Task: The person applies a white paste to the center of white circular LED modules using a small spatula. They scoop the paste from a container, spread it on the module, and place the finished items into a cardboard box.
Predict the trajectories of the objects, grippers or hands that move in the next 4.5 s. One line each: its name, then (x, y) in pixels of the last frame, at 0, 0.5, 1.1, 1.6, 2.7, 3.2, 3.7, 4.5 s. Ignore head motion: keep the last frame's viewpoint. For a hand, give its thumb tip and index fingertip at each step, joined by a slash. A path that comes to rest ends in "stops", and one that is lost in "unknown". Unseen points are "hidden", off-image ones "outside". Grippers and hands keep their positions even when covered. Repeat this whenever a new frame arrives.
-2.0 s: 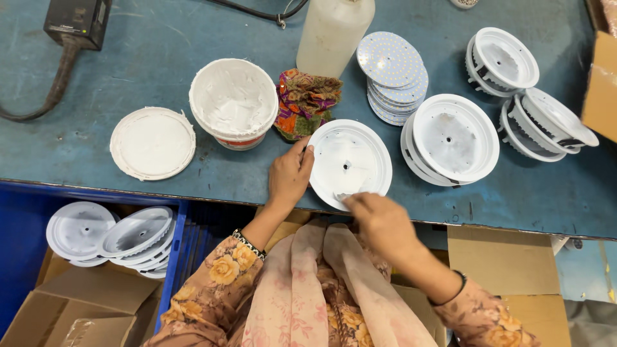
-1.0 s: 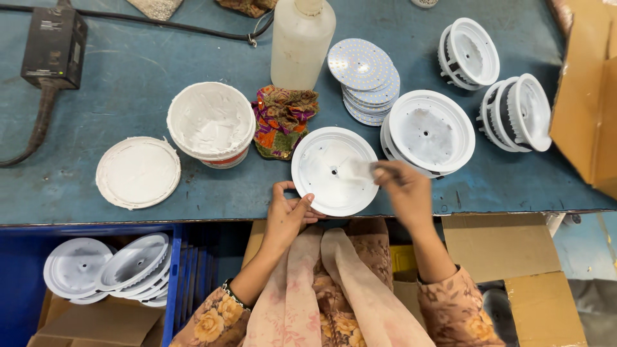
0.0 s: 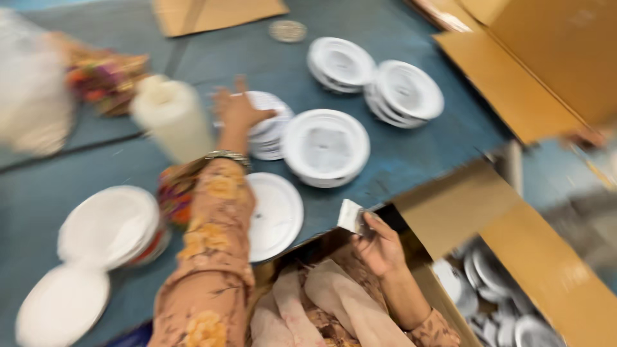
small metal spatula: (355, 219) (367, 204) (321, 255) (273, 288) (285, 279) (286, 261) (293, 292) (138, 241)
round LED board: (253, 113) (242, 84) (266, 256) (237, 278) (248, 281) (246, 280) (229, 283) (150, 324)
left hand: (277, 115)/(237, 75) (294, 119)/(259, 85) (227, 265)/(262, 196) (246, 302)/(226, 209) (257, 314)/(245, 214) (246, 302)/(241, 215) (228, 306)/(232, 224) (122, 333)/(173, 269)
right hand: (371, 216)/(366, 214) (382, 201)/(376, 199) (344, 264)/(335, 249) (306, 321)/(287, 313) (314, 282)/(298, 276) (320, 269)/(303, 263) (325, 293)/(315, 286) (136, 245)/(134, 243)

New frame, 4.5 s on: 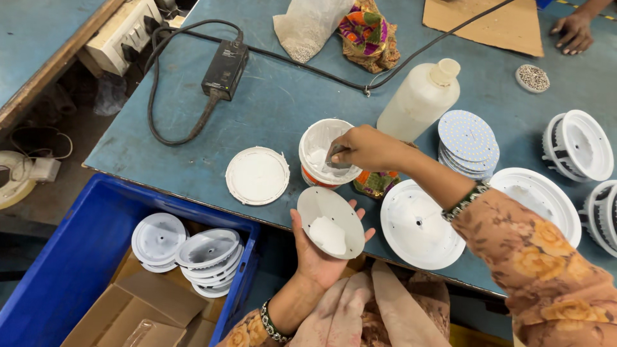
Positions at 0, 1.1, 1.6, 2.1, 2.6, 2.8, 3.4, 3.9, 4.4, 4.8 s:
small metal spatula: (336, 157) (367, 205) (375, 224) (389, 225) (404, 265) (406, 239) (404, 235) (421, 230) (422, 228) (418, 226)
round LED board: (330, 223) (353, 236) (367, 237) (370, 236) (369, 226) (378, 230) (379, 230) (397, 243) stops
left hand: (289, 211)/(335, 195) (328, 255)/(358, 203) (352, 257)/(366, 199) (345, 229)/(378, 199) (353, 222)/(372, 195) (365, 228)/(381, 196) (360, 230)/(381, 194) (389, 260)/(388, 192) (392, 271)/(390, 191) (394, 270)/(388, 192)
right hand: (337, 160)/(330, 156) (382, 218)/(374, 198) (392, 253)/(388, 238) (417, 254)/(407, 241) (423, 273)/(418, 260) (425, 255)/(419, 239) (433, 261)/(428, 246) (438, 256)/(436, 236) (439, 257)/(437, 239) (438, 245)/(435, 230)

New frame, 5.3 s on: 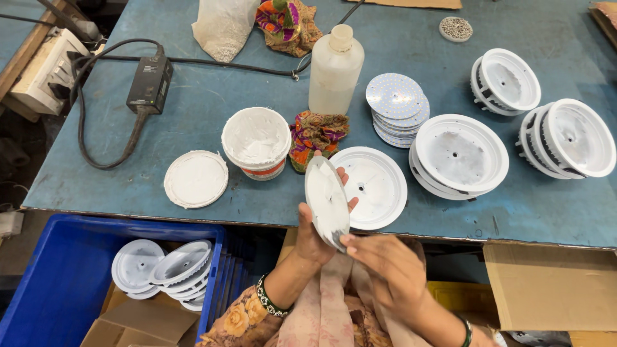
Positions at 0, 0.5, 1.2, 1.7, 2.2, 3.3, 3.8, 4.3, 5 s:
small metal spatula: (337, 236) (356, 224) (526, 221) (574, 178) (604, 170) (468, 97) (522, 119) (494, 144) (477, 135)
white round lamp housing: (365, 188) (365, 188) (365, 188) (336, 166) (420, 40) outside stops
round LED board: (327, 202) (348, 202) (372, 183) (344, 167) (422, 38) outside stops
white round lamp housing: (461, 154) (461, 154) (461, 154) (461, 154) (461, 154) (461, 154) (461, 154) (461, 154) (447, 141)
left hand: (296, 211)/(323, 166) (323, 207)/(344, 163) (359, 180)/(342, 142) (303, 173)/(297, 163) (383, 52)/(372, 53) (340, 196)/(334, 196) (343, 240)/(339, 247) (301, 282)/(289, 280) (416, 147)/(405, 138)
right hand: (365, 258)/(356, 245) (388, 240)/(373, 225) (544, 232)/(542, 222) (594, 183)/(591, 180) outside/(613, 139) (460, 79)/(451, 83) (543, 114)/(533, 113) (510, 138)/(502, 140) (492, 133)/(487, 130)

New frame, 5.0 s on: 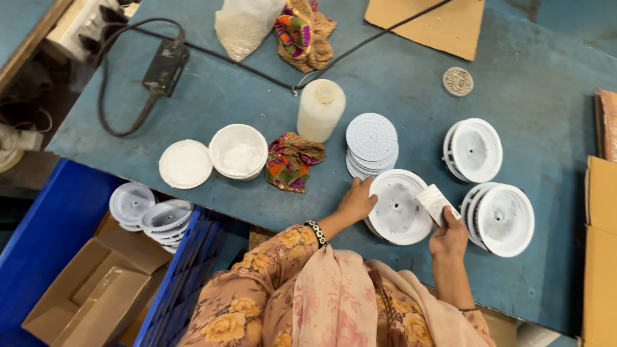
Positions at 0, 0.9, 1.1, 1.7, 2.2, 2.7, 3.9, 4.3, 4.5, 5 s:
small metal spatula: (438, 205) (313, 181) (302, 183) (311, 192) (284, 149) (236, 159) (303, 184) (297, 183) (287, 188) (299, 213)
white round lamp housing: (399, 206) (303, 198) (305, 196) (306, 195) (303, 195) stops
left hand: (375, 196)/(371, 183) (286, 188)/(287, 179) (284, 187)/(286, 179) (282, 186)/(286, 178) (259, 196)/(251, 187) (246, 179)/(249, 179) (287, 195)/(290, 186) (278, 190)/(287, 178) stops
right hand: (450, 210)/(448, 204) (316, 187)/(312, 177) (307, 194)/(300, 183) (327, 211)/(314, 200) (289, 156)/(282, 145) (242, 157)/(239, 160) (315, 188)/(311, 181) (302, 188)/(299, 180) (291, 197)/(288, 189) (319, 227)/(301, 219)

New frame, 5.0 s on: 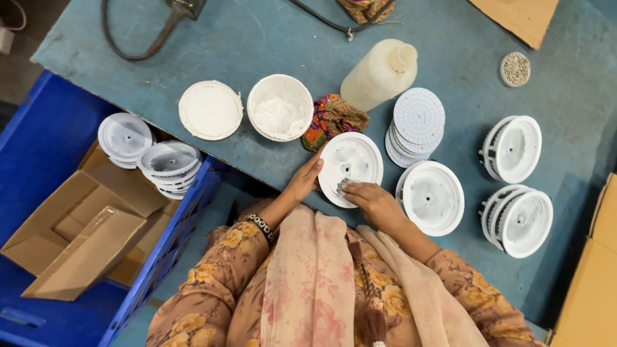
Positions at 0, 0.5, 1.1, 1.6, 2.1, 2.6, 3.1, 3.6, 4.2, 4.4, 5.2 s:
small metal spatula: (342, 186) (361, 172) (350, 181) (344, 156) (353, 150) (355, 143) (358, 152) (372, 159) (370, 169) (362, 181) (352, 190)
right hand: (362, 204)/(345, 194) (375, 187)/(367, 174) (358, 195)/(351, 182) (355, 169)/(345, 158) (363, 161)/(353, 149) (365, 156)/(355, 143) (376, 163)/(362, 152) (387, 177)/(376, 163) (383, 186)/(375, 173) (369, 195)/(361, 181) (366, 205)/(354, 193)

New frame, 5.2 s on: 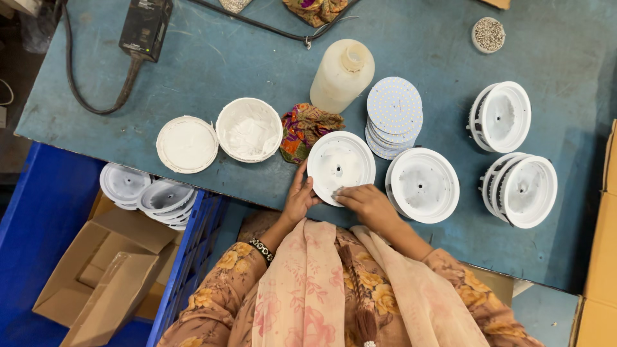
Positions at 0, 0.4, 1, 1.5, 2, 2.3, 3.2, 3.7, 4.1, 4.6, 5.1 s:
small metal spatula: (336, 194) (354, 175) (398, 195) (426, 203) (438, 182) (482, 192) (424, 189) (416, 181) (417, 166) (410, 182) (434, 160)
white round lamp housing: (340, 169) (342, 166) (349, 158) stops
round LED board: (394, 105) (394, 105) (395, 101) (370, 98) (359, 87) (382, 152) (377, 159) (368, 151) (371, 153) (356, 149) (369, 156)
left hand: (309, 178)/(308, 160) (313, 174)/(309, 158) (419, 129)/(430, 69) (397, 132)/(404, 78) (397, 117)/(388, 59) (421, 132)/(441, 118) (391, 158)/(390, 115) (372, 144)/(376, 106) (367, 147)/(377, 109) (353, 148)/(357, 111) (367, 154)/(375, 115)
right hand: (354, 206)/(338, 197) (371, 184)/(365, 174) (411, 197)/(406, 191) (437, 207)/(432, 201) (451, 185)/(447, 179) (497, 198)/(483, 183) (438, 212)/(436, 204) (443, 194)/(438, 186) (440, 176)/(436, 167) (443, 189)/(436, 180) (446, 174)/(442, 163)

